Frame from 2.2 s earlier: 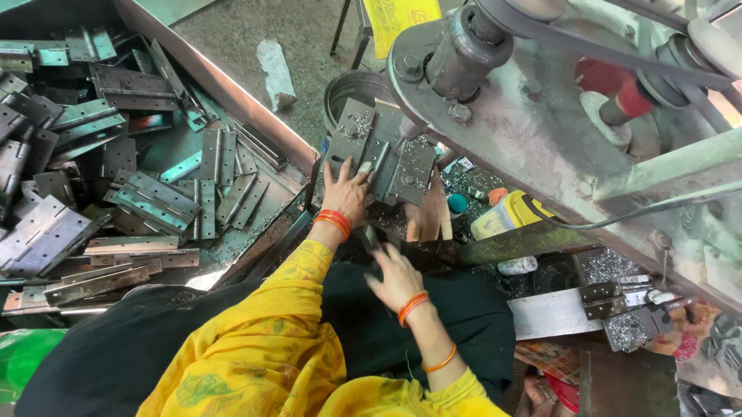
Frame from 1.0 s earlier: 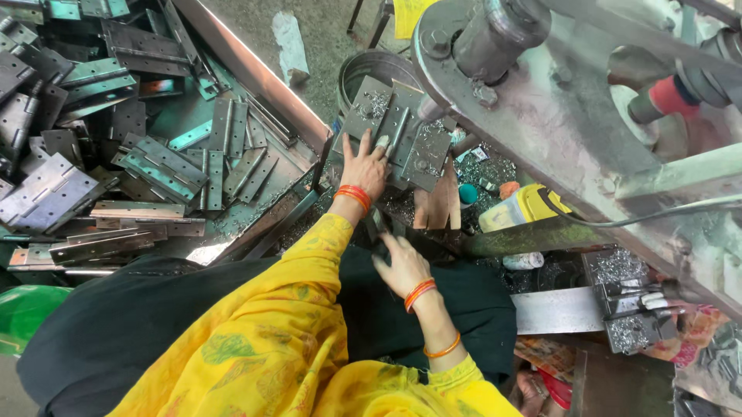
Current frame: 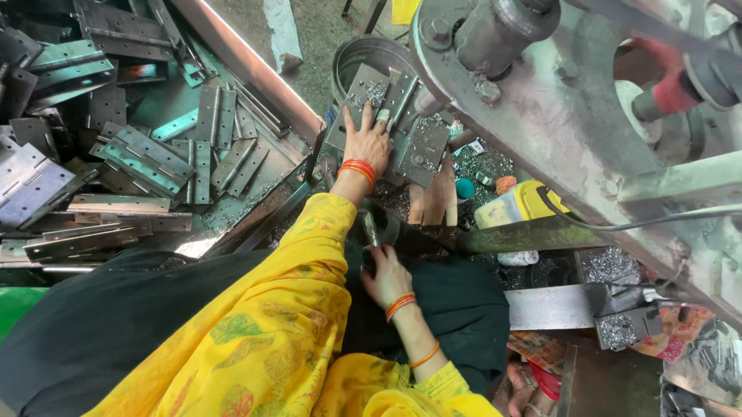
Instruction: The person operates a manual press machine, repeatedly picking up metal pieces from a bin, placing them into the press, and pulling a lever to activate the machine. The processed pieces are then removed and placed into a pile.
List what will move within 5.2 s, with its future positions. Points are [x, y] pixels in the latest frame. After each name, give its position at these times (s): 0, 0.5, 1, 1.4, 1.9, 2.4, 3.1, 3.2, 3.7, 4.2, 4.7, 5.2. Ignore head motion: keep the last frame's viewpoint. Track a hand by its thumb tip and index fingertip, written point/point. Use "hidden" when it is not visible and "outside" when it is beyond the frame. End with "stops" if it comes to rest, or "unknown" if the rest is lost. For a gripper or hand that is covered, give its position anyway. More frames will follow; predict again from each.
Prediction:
bent metal press lever with black grip: [372, 232] [368, 225] [360, 214] [364, 214] [366, 214] [369, 212] [376, 214] [378, 213] [386, 212] [382, 215] [376, 217] [372, 231]
steel butt hinge: [235, 164] [235, 164] [235, 164] [235, 164] [236, 159] [239, 153] [243, 129] [262, 112] [411, 144] [408, 133] [401, 133] [401, 123]
left hand: [388, 141]/[383, 128] [358, 142]/[360, 116] [246, 173]/[232, 157] [249, 174]/[227, 154] [251, 178]/[233, 157] [251, 171]/[230, 146] [227, 148]/[215, 123] [239, 137]/[220, 100] [377, 165]/[376, 138] [378, 172]/[381, 142] [376, 164]/[377, 147] [377, 160]/[379, 143]
right hand: [362, 268]/[368, 244] [370, 257]/[377, 230] [373, 245]/[379, 226] [375, 245]/[380, 227] [374, 246]/[379, 228] [374, 250]/[379, 232] [371, 252]/[376, 234] [368, 250]/[375, 233] [368, 250]/[377, 227] [366, 253]/[375, 232] [367, 258]/[374, 236] [360, 276]/[367, 254]

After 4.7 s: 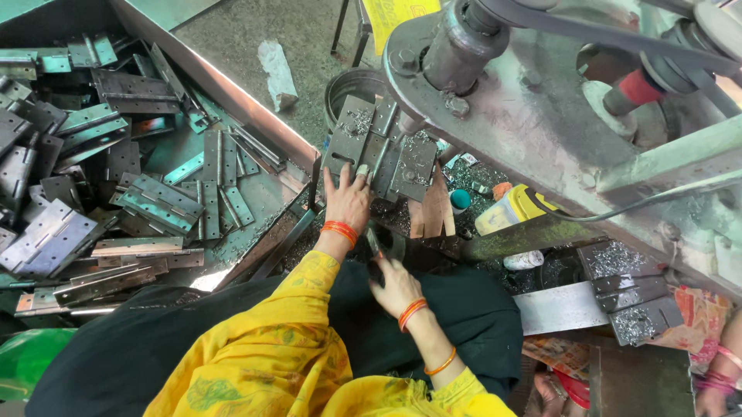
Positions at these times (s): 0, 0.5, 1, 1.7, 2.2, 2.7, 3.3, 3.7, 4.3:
steel butt hinge: [378, 160] [381, 151] [383, 137] [385, 130] [390, 125] [374, 179] [389, 199] [393, 188] [372, 170]
left hand: [369, 190]/[368, 175] [370, 186]/[370, 170] [379, 170]/[379, 155] [379, 166]/[377, 151] [380, 160]/[377, 145] [358, 218]/[359, 201] [359, 201]/[360, 183] [353, 176]/[349, 154] [358, 201]/[366, 177]
right hand: [371, 281]/[376, 258] [368, 299]/[372, 277] [370, 277]/[377, 253] [373, 269]/[380, 251] [369, 288]/[373, 265] [366, 273]/[374, 252] [399, 232]/[408, 211] [419, 203]/[428, 192] [368, 270]/[371, 243]

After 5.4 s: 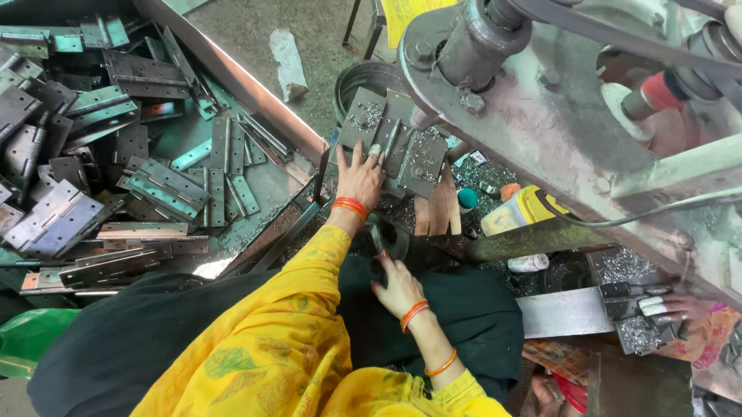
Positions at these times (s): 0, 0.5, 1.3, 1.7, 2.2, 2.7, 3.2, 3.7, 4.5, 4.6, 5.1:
bent metal press lever with black grip: [377, 237] [378, 244] [374, 245] [371, 227] [370, 224] [368, 224] [370, 225] [371, 227] [379, 228] stops
steel butt hinge: [391, 142] [399, 129] [397, 115] stops
steel butt hinge: [160, 193] [160, 193] [160, 193] [160, 193] [144, 186] [196, 174] [203, 180] [217, 179] [356, 143] [385, 170] [390, 164]
left hand: [381, 170]/[379, 154] [387, 165]/[385, 148] [387, 152]/[385, 134] [313, 169]/[307, 153] [209, 187]/[166, 172] [226, 196]/[207, 168] [228, 197]/[210, 179] [234, 195]/[218, 171] [357, 176]/[345, 149] [370, 199]/[373, 168] [368, 187]/[375, 172]
right hand: [373, 282]/[380, 251] [372, 287]/[376, 265] [368, 288]/[371, 267] [382, 258]/[386, 238] [379, 257]/[384, 238] [379, 256]/[383, 237] [379, 258]/[383, 239] [379, 260]/[384, 241] [378, 262]/[384, 242] [379, 262]/[386, 241] [381, 257]/[388, 235]

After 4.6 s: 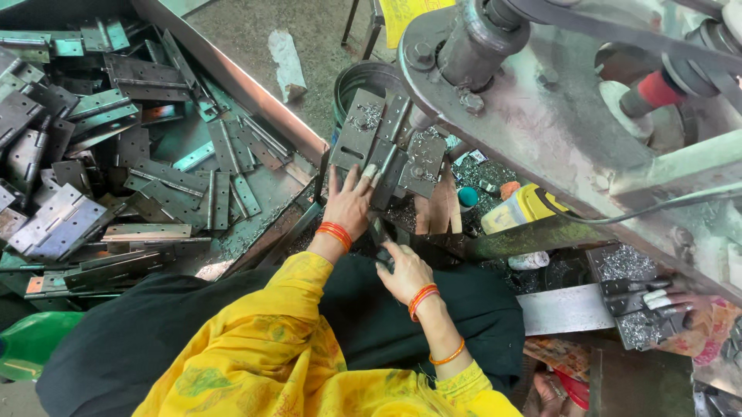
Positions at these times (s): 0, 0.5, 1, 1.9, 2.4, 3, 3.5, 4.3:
bent metal press lever with black grip: [379, 232] [382, 231] [377, 245] [379, 238] [380, 247] [377, 236] stops
steel butt hinge: [384, 174] [388, 167] [386, 161] [386, 149] [391, 149] [392, 134] stops
left hand: [369, 203]/[372, 172] [367, 192]/[374, 177] [376, 197]/[374, 174] [377, 182]/[376, 163] [382, 188]/[380, 166] [387, 173]/[383, 157] [382, 177]/[381, 163] [388, 171]/[383, 153]
right hand: [378, 265]/[384, 245] [379, 261]/[387, 238] [375, 288]/[378, 263] [373, 276]/[379, 251] [375, 289]/[380, 266] [377, 276]/[384, 249] [377, 257]/[385, 238] [375, 263]/[382, 244]

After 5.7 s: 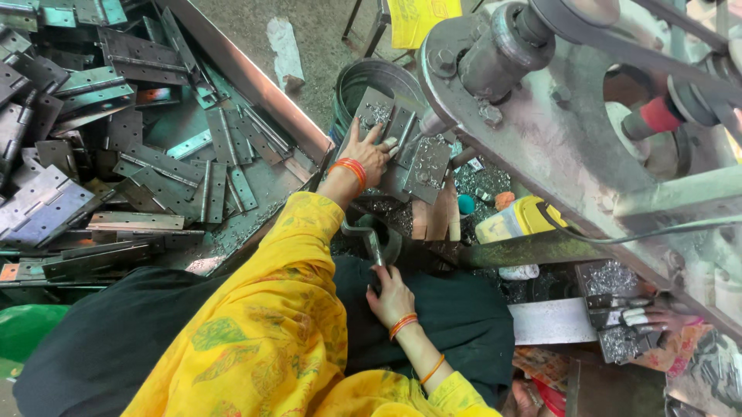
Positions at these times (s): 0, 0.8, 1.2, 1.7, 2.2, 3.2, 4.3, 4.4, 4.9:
steel butt hinge: [402, 133] [409, 121] [407, 127] [388, 173] [386, 198] [388, 175] [393, 164] stops
left hand: [384, 164]/[395, 146] [394, 157]/[395, 135] [393, 161]/[393, 140] [372, 215]/[371, 196] [368, 217]/[376, 193] [377, 220]/[377, 191] [383, 198]/[384, 176] stops
right hand: [369, 287]/[374, 264] [372, 285]/[377, 263] [373, 281]/[381, 257] [374, 266]/[383, 247] [383, 248]/[389, 239] [390, 220]/[389, 200] [376, 267]/[381, 244] [377, 272]/[383, 250] [376, 270]/[381, 252]

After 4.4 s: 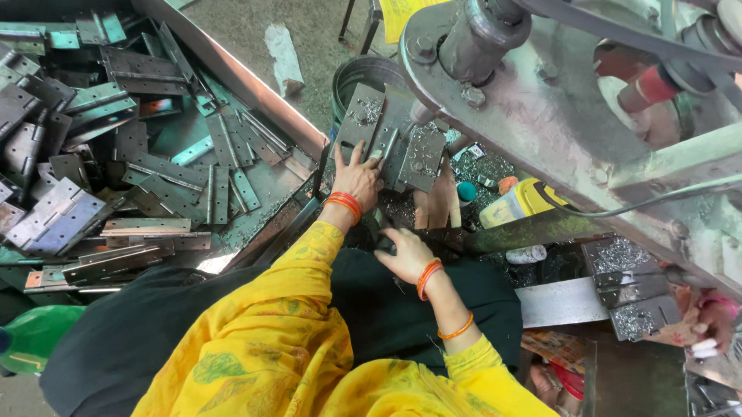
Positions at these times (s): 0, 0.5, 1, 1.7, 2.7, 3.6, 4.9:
steel butt hinge: [387, 149] [386, 147] [384, 145] [385, 146] [385, 136] [390, 125] [397, 113]
left hand: [380, 185]/[381, 162] [377, 181]/[380, 159] [376, 181]/[379, 165] [377, 180]/[378, 164] [380, 166]/[376, 154] [383, 154]/[384, 141] [376, 160]/[378, 140]
right hand: [378, 255]/[383, 234] [377, 253]/[381, 236] [376, 271]/[379, 252] [378, 270]/[380, 251] [384, 253]/[387, 236] [373, 267]/[380, 245] [372, 274]/[379, 243]

